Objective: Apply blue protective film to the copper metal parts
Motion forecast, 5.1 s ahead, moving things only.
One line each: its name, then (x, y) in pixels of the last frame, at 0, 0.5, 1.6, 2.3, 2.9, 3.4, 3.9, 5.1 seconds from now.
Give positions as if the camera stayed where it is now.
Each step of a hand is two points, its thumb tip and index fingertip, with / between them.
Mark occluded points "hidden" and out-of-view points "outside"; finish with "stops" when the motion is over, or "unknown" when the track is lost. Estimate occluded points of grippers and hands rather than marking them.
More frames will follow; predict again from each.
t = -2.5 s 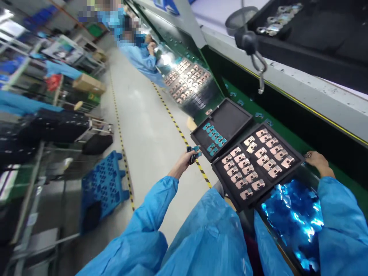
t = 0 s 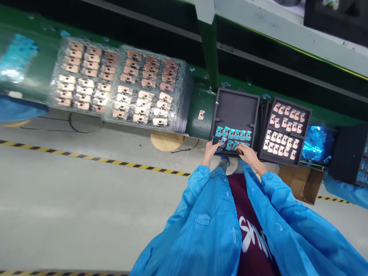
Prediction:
bunch of blue-filmed metal parts: (218, 141) (221, 142) (207, 142) (231, 130) (237, 118) (233, 116) (230, 115) hidden
bunch of blue-filmed metal parts: (240, 151) (252, 163) (228, 152) (240, 159) (263, 161) (273, 154) (267, 151) (272, 144)
left hand: (224, 143)/(221, 142) (223, 147)/(221, 143) (212, 143)/(210, 141) (234, 128)/(232, 129) (243, 119)/(242, 119) unknown
right hand: (242, 153)/(235, 151) (252, 167)/(247, 162) (229, 158)/(223, 150) (235, 159)/(234, 156) (257, 159)/(254, 158) (269, 152)/(265, 151) (263, 148)/(260, 148) (273, 140)/(271, 138)

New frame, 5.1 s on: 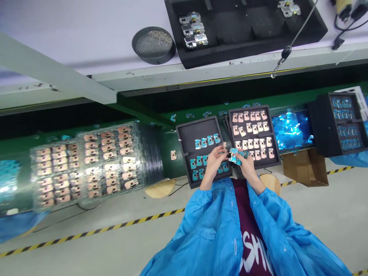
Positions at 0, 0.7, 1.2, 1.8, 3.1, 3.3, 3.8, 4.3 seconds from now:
bunch of blue-filmed metal parts: (238, 156) (251, 164) (238, 153) (245, 161) (227, 159) (218, 156) (211, 145) (207, 149)
left hand: (225, 152)/(225, 146) (210, 128)/(215, 126) (233, 154)/(232, 153) (206, 129)/(203, 125) (200, 129)/(198, 126) (199, 135)/(199, 133) (196, 137)/(195, 138) (192, 135)/(191, 133)
right hand: (235, 153)/(237, 150) (248, 160)/(251, 159) (234, 149)/(237, 148) (240, 158)/(242, 157) (221, 157)/(225, 155) (215, 151)/(216, 151) (206, 141)/(209, 143) (205, 148)/(209, 147)

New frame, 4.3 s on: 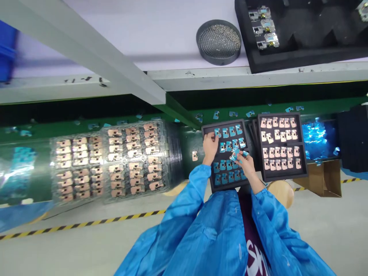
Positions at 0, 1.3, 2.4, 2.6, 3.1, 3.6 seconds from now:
bunch of blue-filmed metal parts: (237, 155) (217, 156) hidden hidden hidden hidden
left hand: (219, 138)/(218, 135) (209, 139)/(211, 134) (214, 145)/(216, 143) (217, 145)/(220, 144) (216, 153)/(220, 155) (222, 154)/(226, 152)
right hand: (236, 154)/(237, 153) (218, 153)/(224, 152) (226, 161)/(218, 152) (227, 163)/(221, 155) (238, 169)/(232, 161) (296, 159)/(293, 152)

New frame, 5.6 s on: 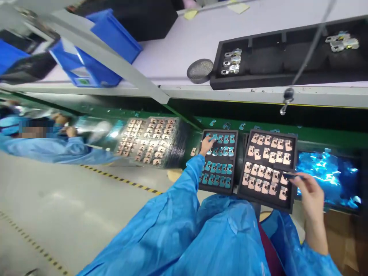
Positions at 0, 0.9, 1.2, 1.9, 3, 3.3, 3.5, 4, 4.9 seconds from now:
black foam tray of blue-filmed parts: (219, 162) (219, 162) (219, 162) (219, 162) (219, 162) (217, 161) (217, 162) (212, 161) outside
blue-filmed metal part: (289, 176) (248, 194) (244, 193) (219, 168) (204, 149) (204, 150) hidden hidden hidden
left hand: (218, 139)/(216, 139) (213, 143)/(214, 143) (207, 140)/(209, 140) (202, 142)/(206, 142) (161, 163)/(164, 159) (197, 164)/(198, 163) (196, 165)/(198, 164) (190, 168)/(191, 162) outside
right hand: (295, 177)/(296, 175) (249, 196)/(254, 195) (244, 194)/(249, 193) (217, 165)/(222, 164) (207, 153)/(208, 150) (229, 164)/(235, 156) (234, 168)/(237, 160) (244, 178)/(248, 167) outside

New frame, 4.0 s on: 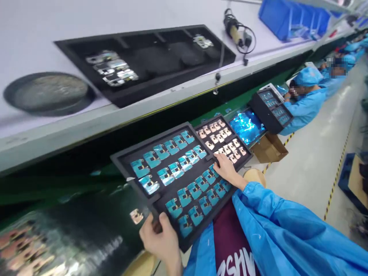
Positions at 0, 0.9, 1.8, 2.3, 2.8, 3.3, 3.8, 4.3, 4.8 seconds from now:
black foam tray of blue-filmed parts: (178, 184) (274, 109) (269, 110) (269, 110) (269, 110) hidden hidden hidden hidden
handful of blue-filmed copper parts: hidden hidden hidden (220, 109) (220, 104) (199, 113) (201, 119) (182, 118) (187, 122)
handful of blue-filmed copper parts: hidden hidden hidden (226, 101) (228, 104) (211, 111) (212, 113) (212, 110) (201, 112)
left hand: (162, 213)/(155, 210) (278, 118)/(268, 112) (224, 108)/(224, 107) (222, 112)/(218, 108) (220, 103)/(220, 105) (199, 105)/(198, 110) (203, 121)/(199, 117) (185, 111)/(185, 115) (193, 125)/(188, 122)
right hand: (217, 163)/(212, 155) (284, 101)/(281, 101) (231, 98)/(228, 96) (227, 104)/(227, 103) (224, 104)/(226, 104) (213, 111)/(210, 111) (213, 116)/(213, 114) (209, 110)/(209, 110) (198, 116)/(198, 116)

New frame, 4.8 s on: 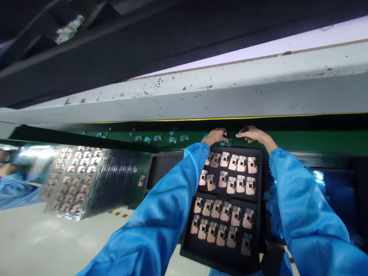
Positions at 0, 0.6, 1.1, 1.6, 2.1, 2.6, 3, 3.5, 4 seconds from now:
handful of blue-filmed copper parts: (225, 134) (201, 133) (210, 138) (165, 165) (171, 224) (182, 223) (157, 224) (168, 215) (174, 220)
handful of blue-filmed copper parts: (246, 133) (237, 136) (230, 139) (211, 135) (171, 206) (183, 209) (178, 196) (172, 201) (174, 210)
left hand: (229, 142)/(226, 135) (207, 127)/(204, 131) (214, 142)/(208, 139) (169, 164)/(168, 165) (174, 225)/(175, 225) (180, 226)/(181, 225) (159, 219)/(165, 216) (170, 218)/(168, 212) (175, 224)/(174, 220)
right hand: (237, 137)/(239, 136) (221, 144)/(224, 140) (232, 147)/(231, 141) (209, 142)/(209, 138) (174, 203)/(173, 205) (180, 205)/(182, 207) (178, 202)/(176, 200) (175, 200)/(169, 203) (174, 203)/(171, 210)

